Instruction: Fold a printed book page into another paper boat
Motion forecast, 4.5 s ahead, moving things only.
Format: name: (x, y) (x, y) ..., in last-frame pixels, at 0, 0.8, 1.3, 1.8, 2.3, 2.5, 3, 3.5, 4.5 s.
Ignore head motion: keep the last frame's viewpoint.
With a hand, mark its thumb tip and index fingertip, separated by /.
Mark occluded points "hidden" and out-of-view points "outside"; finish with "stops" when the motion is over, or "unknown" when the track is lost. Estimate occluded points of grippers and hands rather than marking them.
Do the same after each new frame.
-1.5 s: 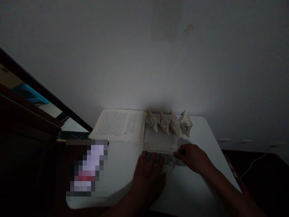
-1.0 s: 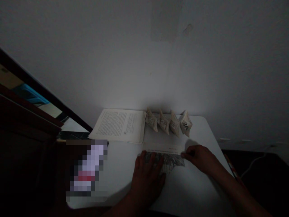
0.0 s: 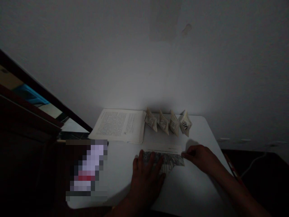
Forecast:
partly folded printed book page: (164, 160) (164, 160) (164, 160) (163, 160) (163, 160) (163, 160) (166, 156) (167, 161) (163, 166)
left hand: (162, 173)/(164, 158) (165, 177)/(163, 158) (164, 176)/(163, 158) (165, 176)/(162, 157) (165, 178)/(159, 156) (162, 177)/(157, 155) (150, 155)/(151, 150) (151, 147)/(152, 148) (151, 153)/(153, 151)
right hand: (183, 153)/(187, 158) (183, 155)/(181, 154) (180, 168)/(177, 156) (175, 169)/(170, 167) (176, 169)/(170, 168) (177, 169)/(172, 166) (187, 159)/(183, 157) (182, 156)/(181, 155) (160, 153)/(159, 154)

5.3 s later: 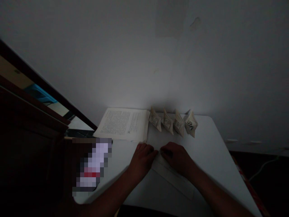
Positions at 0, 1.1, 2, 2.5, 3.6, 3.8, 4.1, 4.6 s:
left hand: (157, 155)/(159, 153) (153, 157)/(155, 155) (153, 153)/(153, 154) (156, 151)/(154, 151) (148, 154)/(146, 154) (150, 152)/(149, 153) (155, 151)/(153, 151) (156, 152)/(154, 151)
right hand: (163, 153)/(160, 152) (163, 153)/(159, 153) (158, 155)/(161, 153) stops

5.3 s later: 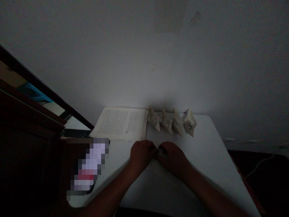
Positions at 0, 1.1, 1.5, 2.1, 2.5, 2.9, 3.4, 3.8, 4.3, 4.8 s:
partly folded printed book page: (163, 167) (164, 164) (168, 162) (174, 164) (174, 165) (174, 165) (174, 162) (172, 162) stops
left hand: (156, 150)/(155, 150) (155, 154)/(158, 155) (153, 157)/(156, 157) (173, 166)/(177, 158) (178, 173)/(179, 156) (182, 188)/(180, 158) (181, 179)/(178, 161) (182, 182)/(183, 161) stops
right hand: (157, 155)/(160, 151) (162, 155)/(160, 149) (185, 156)/(184, 151) (188, 163)/(188, 154) (196, 162)/(190, 158) (198, 162)/(191, 158) (194, 160)/(191, 154) (189, 158)/(186, 150) (186, 161)/(183, 154) (186, 164)/(183, 162)

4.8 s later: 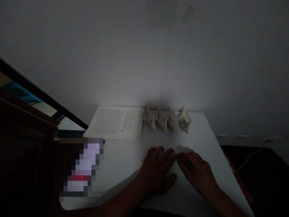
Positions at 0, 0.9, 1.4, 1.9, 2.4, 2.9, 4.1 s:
right hand: (180, 160)/(178, 159) (184, 163)/(179, 158) (184, 156)/(184, 152) (179, 152)/(179, 147) (179, 152)/(178, 148) (186, 158)/(183, 153) (177, 150)/(179, 146)

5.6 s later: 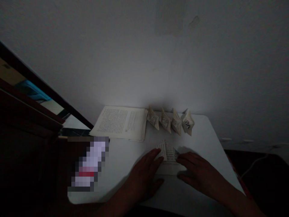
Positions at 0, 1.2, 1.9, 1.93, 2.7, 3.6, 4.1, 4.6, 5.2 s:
partly folded printed book page: (166, 159) (167, 158) (164, 156) (164, 156) (160, 153) (158, 153) (158, 153) (161, 153) (160, 152)
left hand: (159, 180)/(163, 159) (158, 168)/(161, 165) (158, 166)/(158, 167) (157, 166)/(158, 167) (151, 161)/(150, 164) (153, 159)/(151, 159) (153, 159)/(150, 157) stops
right hand: (182, 174)/(175, 162) (181, 172)/(177, 168) (174, 169)/(168, 165) (173, 168)/(169, 165) (166, 163)/(166, 165) (162, 159)/(166, 157) (161, 160)/(164, 158) (170, 162)/(172, 158) (168, 156)/(173, 158)

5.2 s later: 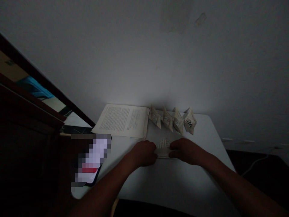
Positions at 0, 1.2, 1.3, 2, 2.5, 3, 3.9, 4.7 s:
partly folded printed book page: (163, 150) (162, 150) (161, 150) (160, 149) stops
left hand: (155, 156)/(153, 154) (157, 155)/(155, 154) (157, 155)/(155, 153) (154, 156)/(152, 152) (154, 155)/(151, 151) (154, 155)/(150, 151) (145, 156)/(142, 156) (153, 155)/(149, 156)
right hand: (170, 155)/(175, 156) (165, 156)/(170, 154) (164, 157)/(170, 154) (163, 157)/(169, 154) (161, 156)/(168, 154) (155, 153)/(167, 150) (157, 155)/(167, 151) (159, 156)/(166, 151)

